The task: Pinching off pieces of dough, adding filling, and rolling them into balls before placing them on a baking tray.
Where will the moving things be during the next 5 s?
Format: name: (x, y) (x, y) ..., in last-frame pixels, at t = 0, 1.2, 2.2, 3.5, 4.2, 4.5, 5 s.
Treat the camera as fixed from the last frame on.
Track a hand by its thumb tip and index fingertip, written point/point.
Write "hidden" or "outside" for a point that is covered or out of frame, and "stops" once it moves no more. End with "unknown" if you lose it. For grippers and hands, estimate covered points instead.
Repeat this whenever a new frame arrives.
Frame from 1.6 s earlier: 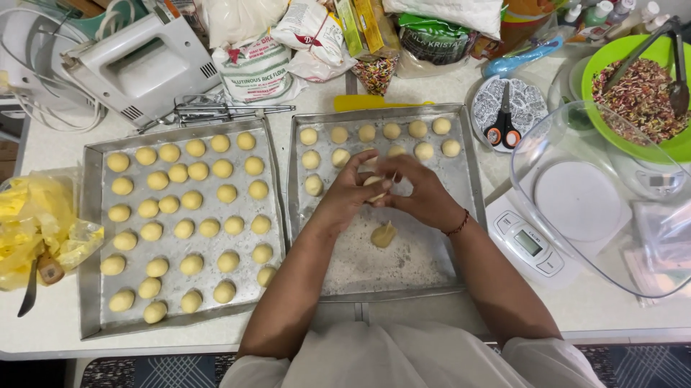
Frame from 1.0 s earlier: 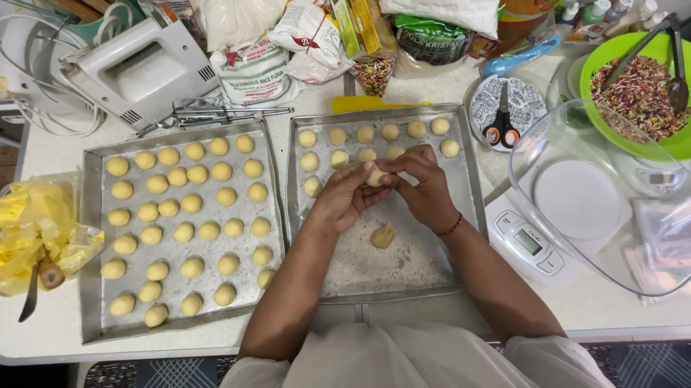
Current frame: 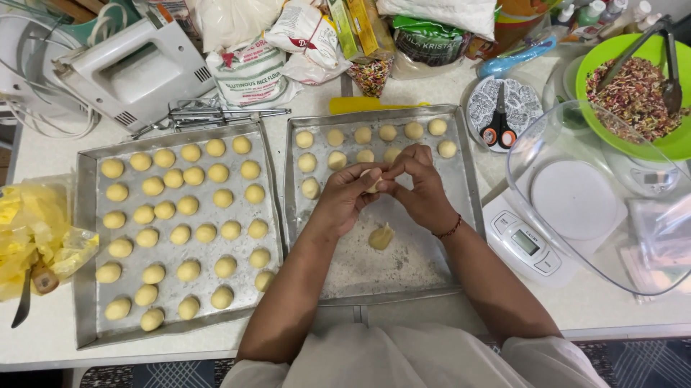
small yellow dough ball: (371, 182) (379, 183) (369, 199) hidden (347, 164) (343, 174) (340, 172)
left hand: (378, 168)/(386, 162) (373, 169)/(387, 175) (331, 152)/(384, 146) (316, 128)/(363, 131) (286, 138)/(336, 114) (300, 133)/(353, 116) (295, 135)/(348, 116)
right hand: (380, 182)/(384, 172) (389, 172)/(383, 167) (388, 162)/(379, 130) (344, 163)/(331, 139) (337, 173)/(332, 145) (335, 179)/(321, 156) (336, 178)/(322, 158)

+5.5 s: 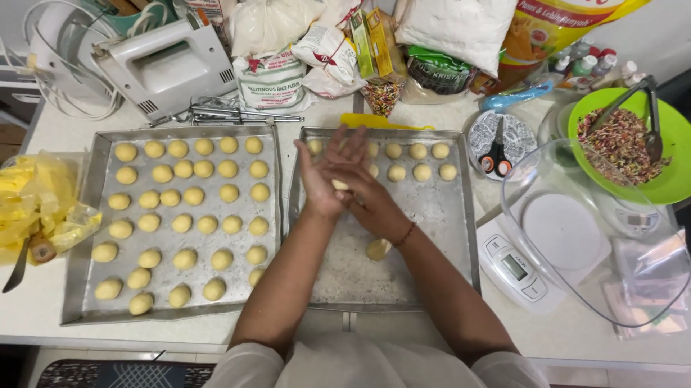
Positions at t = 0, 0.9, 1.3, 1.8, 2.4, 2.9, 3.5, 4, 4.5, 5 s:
small yellow dough ball: (340, 183) (343, 186) (353, 181) (344, 189) (343, 183) (342, 187) (344, 177) (346, 186) (351, 181) (398, 199)
left hand: (296, 140)/(349, 125) (307, 142)/(357, 129) (333, 147)/(383, 142) (310, 146)/(363, 137) (290, 143)/(348, 124) (294, 146)/(350, 125) (290, 147)/(344, 125) (291, 149)/(346, 126) (299, 146)/(344, 132) (323, 141)/(353, 136)
right hand: (337, 191)/(326, 168) (337, 187)/(325, 166) (354, 175)/(348, 151) (341, 180)/(329, 161) (339, 192)/(332, 170) (339, 194)/(327, 174) (339, 186)/(334, 164) (338, 196)/(330, 171) (354, 190)/(340, 166) (399, 209)/(401, 192)

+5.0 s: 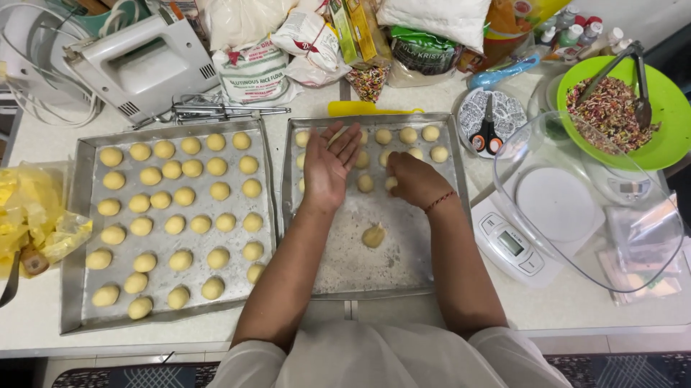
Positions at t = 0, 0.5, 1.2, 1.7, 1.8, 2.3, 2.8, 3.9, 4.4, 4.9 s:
lump of yellow dough: (373, 236) (373, 236) (348, 184) (353, 159) (354, 158) (358, 153) (356, 161) (362, 169) (355, 163) (366, 164)
left hand: (310, 130)/(340, 123) (335, 134)/(346, 126) (332, 136)/(359, 164) (307, 135)/(351, 140) (308, 136)/(352, 134) (342, 144)/(348, 146) (355, 146)/(366, 155) (341, 141)/(365, 146) (351, 147)/(359, 151) (358, 151)/(367, 150)
right hand: (394, 194)/(394, 177) (385, 224)/(380, 201) (353, 191)/(346, 162) (344, 165)/(343, 141) (341, 168)/(342, 142) (365, 150)/(366, 145) (350, 173)/(367, 155) (365, 162)/(361, 155) (353, 162)/(360, 163) (367, 153)/(364, 147)

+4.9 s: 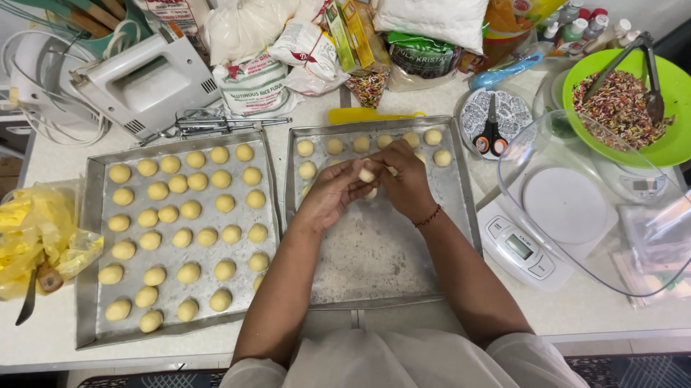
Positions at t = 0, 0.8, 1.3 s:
left hand: (359, 161)/(369, 158) (359, 168)/(353, 148) (353, 161)/(362, 164)
right hand: (368, 162)/(365, 156) (354, 184)/(354, 162) (364, 167)/(362, 162)

